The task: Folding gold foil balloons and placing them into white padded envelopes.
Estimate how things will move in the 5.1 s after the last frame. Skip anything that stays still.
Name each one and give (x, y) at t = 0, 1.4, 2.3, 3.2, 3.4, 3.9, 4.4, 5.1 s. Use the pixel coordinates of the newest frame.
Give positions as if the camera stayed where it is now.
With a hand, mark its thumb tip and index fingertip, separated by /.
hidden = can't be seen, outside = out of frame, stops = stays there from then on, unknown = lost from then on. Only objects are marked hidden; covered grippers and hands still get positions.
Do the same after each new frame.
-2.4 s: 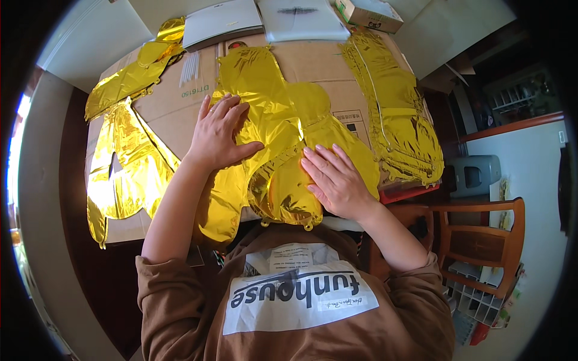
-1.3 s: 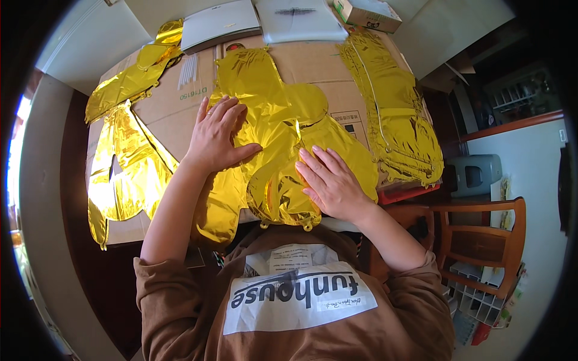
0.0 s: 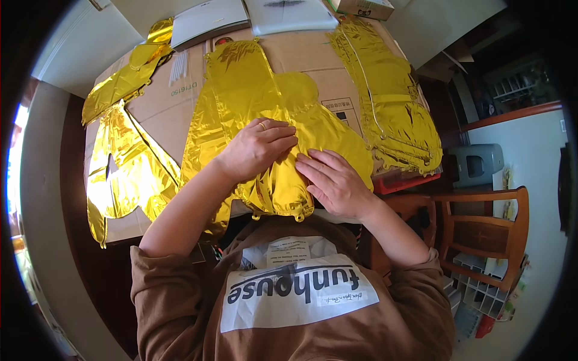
gold foil letter balloon bundle: (266, 140) (265, 137) (256, 134) (262, 135) (262, 134) (262, 135) (263, 135) (256, 135)
left hand: (285, 150)/(293, 139) (287, 151)/(295, 140) (288, 150)/(290, 143) (270, 101)/(278, 89) (268, 101)/(278, 84) (269, 96)/(275, 82) (269, 95)/(275, 82) (223, 137)/(217, 120)
right hand: (309, 190)/(299, 166) (321, 210)/(314, 201) (270, 98)/(270, 74) (286, 117)/(279, 102) (282, 118)/(273, 101) (287, 121)/(277, 104) (305, 127)/(286, 120) (300, 122)/(290, 115)

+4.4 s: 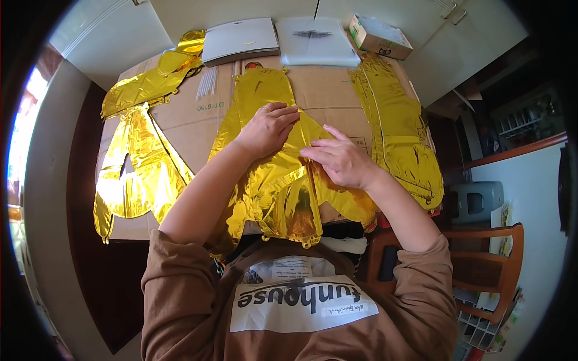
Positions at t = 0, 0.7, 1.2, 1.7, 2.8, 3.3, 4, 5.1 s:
left hand: (290, 125)/(297, 113) (244, 159)/(240, 142) (251, 176)/(247, 152) (258, 185)/(249, 152) (243, 105)/(240, 76) (271, 136)/(270, 109) (289, 185)/(291, 146) (289, 184)/(290, 145)
right hand: (320, 160)/(304, 151) (317, 155)/(309, 148) (295, 133)/(290, 115) (296, 133)/(291, 115) (297, 133)/(290, 114) (297, 134)/(291, 115) (374, 183)/(388, 169) (342, 202)/(348, 198)

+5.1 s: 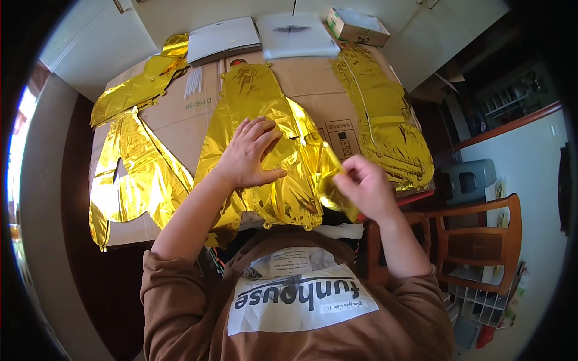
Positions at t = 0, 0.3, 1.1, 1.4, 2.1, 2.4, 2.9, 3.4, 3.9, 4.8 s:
left hand: (280, 171)/(278, 133) (271, 162)/(275, 131) (265, 164)/(275, 132) (263, 162)/(275, 132) (268, 166)/(275, 132) (264, 151)/(268, 127) (286, 129)/(292, 113) (286, 130)/(289, 109) stops
right hand: (334, 181)/(340, 178) (320, 165)/(317, 146) (301, 164)/(296, 135) (300, 165)/(295, 137) (303, 166)/(297, 136) (302, 167)/(297, 137) (299, 168)/(295, 137) (312, 154)/(302, 135) (323, 194)/(309, 177) (327, 186)/(312, 175)

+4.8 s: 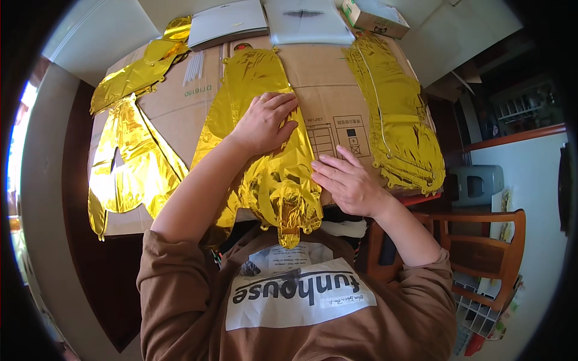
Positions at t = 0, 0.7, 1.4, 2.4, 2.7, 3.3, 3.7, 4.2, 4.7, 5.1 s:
gold foil letter balloon bundle: (266, 149) (268, 146) (272, 144) stops
left hand: (293, 123)/(295, 100) (295, 123)/(296, 101) (250, 94)/(248, 79) (269, 232)/(262, 226) (238, 181)/(229, 162) (260, 173)/(247, 136) (249, 159)/(242, 124) (236, 134)/(226, 101) stops
right hand: (331, 187)/(316, 173) (325, 187)/(314, 169) (324, 183)/(313, 168) (294, 157)/(290, 151) (296, 155)/(293, 149) (289, 140)/(282, 132) (277, 142)/(268, 130) (270, 169)/(259, 154) (270, 170)/(262, 157) (267, 172)/(256, 160)

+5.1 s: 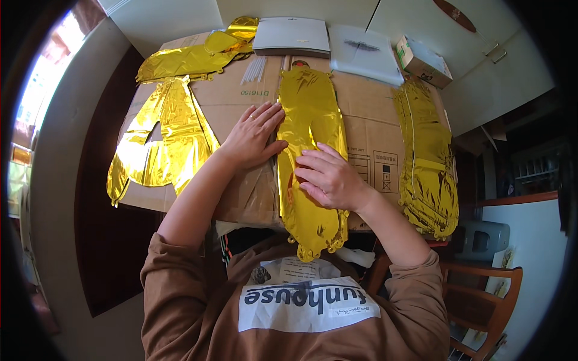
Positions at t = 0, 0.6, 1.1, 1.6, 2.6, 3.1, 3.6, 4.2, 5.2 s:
printed FALL card with white back: (292, 34) (292, 34) (292, 34) (292, 34) (288, 33) (291, 35) (294, 28) (348, 64) (311, 159)
left hand: (283, 142)/(282, 109) (285, 142)/(283, 109) (285, 142)/(283, 108) (283, 136)/(282, 105) (259, 84)/(257, 72) (268, 54)/(270, 45) (276, 43)/(269, 44) (307, 97)/(314, 80) (293, 167)/(294, 147)
right hand: (305, 186)/(298, 172) (284, 205)/(278, 180) (289, 239)/(282, 216) (289, 237)/(279, 216) (312, 50)/(314, 49) (321, 60)/(321, 52) (330, 42)/(333, 47) (357, 79)/(341, 69) (322, 184)/(327, 171)

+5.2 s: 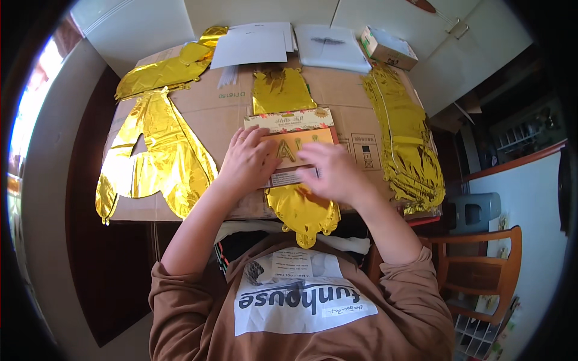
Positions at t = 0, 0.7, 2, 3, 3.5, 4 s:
gold foil letter balloon bundle: (293, 158) (296, 158) (304, 189) (317, 145) (311, 154) (307, 163)
printed FALL card with white back: (292, 146) (301, 151) (310, 189) (310, 161) (308, 175) (306, 167)
left hand: (275, 159)/(273, 139) (276, 165)/(276, 143) (286, 204)/(286, 179) (279, 119)/(280, 112) (263, 156)/(255, 128) (287, 203)/(272, 155)
right hand: (305, 169)/(308, 156) (321, 217)/(314, 213) (340, 213)/(334, 209) (314, 205)/(318, 196) (303, 232)/(320, 223) (339, 177)/(337, 148)

